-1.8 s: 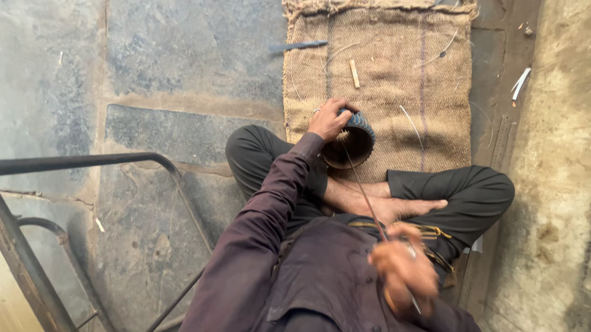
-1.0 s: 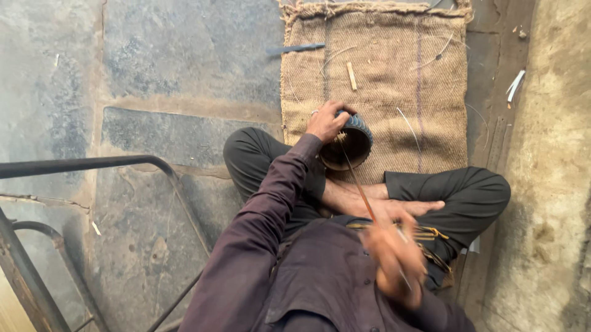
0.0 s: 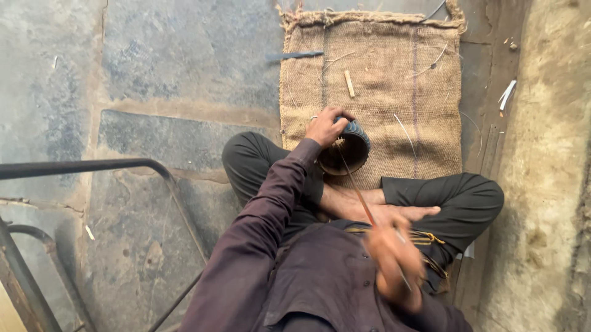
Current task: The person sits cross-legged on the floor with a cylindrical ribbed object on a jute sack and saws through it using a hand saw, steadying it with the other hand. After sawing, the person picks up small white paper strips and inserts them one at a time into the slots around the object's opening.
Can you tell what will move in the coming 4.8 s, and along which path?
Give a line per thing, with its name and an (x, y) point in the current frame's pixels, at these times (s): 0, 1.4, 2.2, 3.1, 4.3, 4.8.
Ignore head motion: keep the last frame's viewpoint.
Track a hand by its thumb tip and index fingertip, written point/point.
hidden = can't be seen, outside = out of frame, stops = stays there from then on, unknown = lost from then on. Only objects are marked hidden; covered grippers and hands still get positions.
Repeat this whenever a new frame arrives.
long orange hacksaw blade: (367, 208) (383, 216) (373, 218) (376, 209) (367, 207) (368, 207)
right hand: (384, 267)/(380, 266) (427, 288)/(423, 291) (382, 263)/(382, 258) (394, 253)/(389, 251) (380, 248)/(378, 240) (381, 248)/(377, 239)

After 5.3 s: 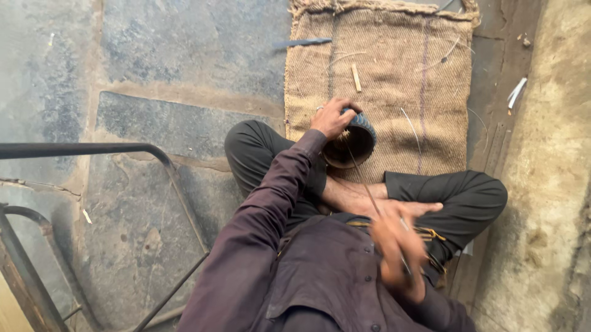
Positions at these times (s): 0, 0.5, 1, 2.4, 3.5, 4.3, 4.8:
long orange hacksaw blade: (373, 201) (371, 199) (408, 226) (375, 184) (365, 200) (371, 201) (389, 220)
right hand: (388, 245)/(380, 232) (386, 254)/(383, 243) (492, 271)/(495, 291) (363, 256)/(397, 259) (363, 254)/(361, 255) (374, 263)/(372, 262) (418, 286)/(443, 308)

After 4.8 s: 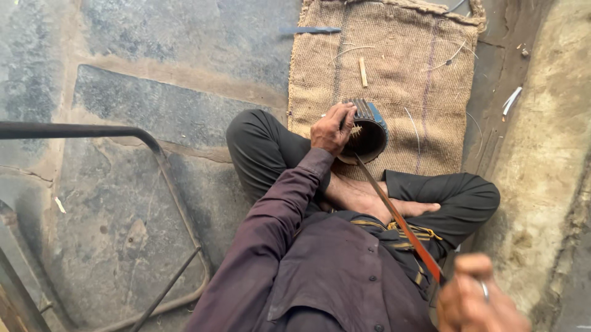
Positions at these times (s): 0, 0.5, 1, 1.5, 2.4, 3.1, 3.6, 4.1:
long orange hacksaw blade: (402, 221) (399, 208) (396, 205) (395, 210) (383, 218) (378, 208) (384, 200) (375, 193)
right hand: (430, 288)/(457, 311) (437, 298)/(450, 309) (420, 294)/(440, 310) (416, 297)/(440, 317) outside/(427, 331) (376, 284)/(393, 291) (390, 262)/(397, 268) (383, 246)/(385, 247)

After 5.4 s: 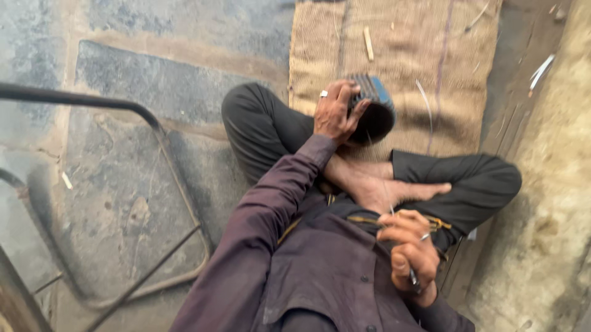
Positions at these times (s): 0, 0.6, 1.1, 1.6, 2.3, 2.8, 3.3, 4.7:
blue ribbed cylindrical motor stator: (368, 110) (375, 113) (374, 115) (373, 116) (374, 119) (371, 117) (368, 114) (373, 120)
long orange hacksaw blade: (385, 189) (401, 187) (394, 176) (394, 193) (386, 163) (382, 164) (380, 156) (377, 156)
left hand: (368, 102)/(356, 89) (402, 106)/(397, 76) (394, 108)/(390, 89) (391, 112)/(388, 93) (397, 111)/(391, 92) (393, 108)/(387, 90) (389, 102)/(384, 85) (395, 115)/(392, 97)
right hand: (400, 253)/(395, 253) (422, 234)/(432, 213) (404, 217)/(413, 198) (415, 254)/(419, 227) (406, 222)/(399, 177) (397, 224)/(396, 178) (397, 213)/(392, 169) (389, 208)/(384, 166)

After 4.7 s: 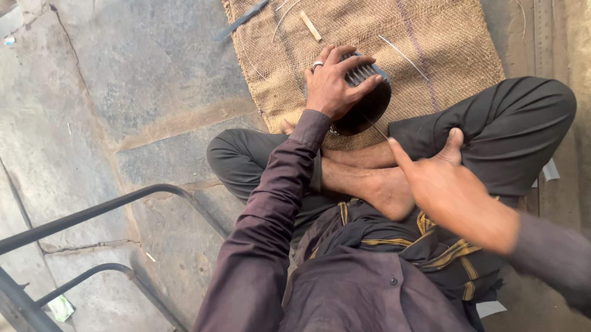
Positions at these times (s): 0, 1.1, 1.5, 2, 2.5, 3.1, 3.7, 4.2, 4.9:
long orange hacksaw blade: (380, 132) (371, 123) (379, 133) (379, 130) (400, 141) (393, 132) (384, 127) (400, 133) (408, 141)
left hand: (379, 80)/(370, 62) (368, 77)/(361, 61) (370, 77)/(362, 60) (374, 79)/(365, 62) (367, 69)/(360, 55) (372, 71)/(365, 58) stops
right hand: (420, 181)/(393, 139) (408, 173)/(385, 127) (415, 177)/(388, 130) (421, 184)/(390, 132) (472, 224)/(444, 173) (456, 195)/(418, 141) (439, 181)/(404, 130) (472, 202)/(436, 150) (482, 217)/(454, 176)

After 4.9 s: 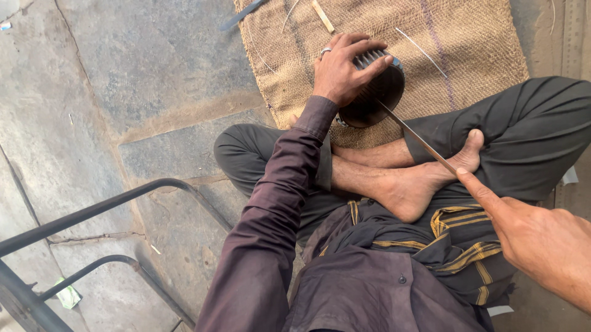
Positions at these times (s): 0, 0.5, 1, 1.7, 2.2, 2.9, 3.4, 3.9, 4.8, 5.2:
long orange hacksaw blade: (421, 140) (416, 137) (396, 119) (400, 130) (396, 122) (394, 119) (406, 135) (415, 129) (411, 129) (422, 128)
left hand: (388, 63)/(381, 48) (391, 64)/(382, 48) (396, 68)/(385, 51) (397, 74)/(387, 56) (395, 67)/(385, 49) (398, 73)/(389, 55) (395, 69)/(385, 51) (393, 61)/(384, 47) (394, 61)/(384, 45) (389, 57)/(381, 44)
right hand: (495, 220)/(469, 178) (496, 220)/(458, 165) (451, 176)/(418, 126) (452, 185)/(415, 134) (445, 177)/(411, 130) (441, 172)/(409, 123) (465, 204)/(429, 146) (492, 209)/(453, 155) (497, 214)/(454, 160) (492, 194)/(466, 155)

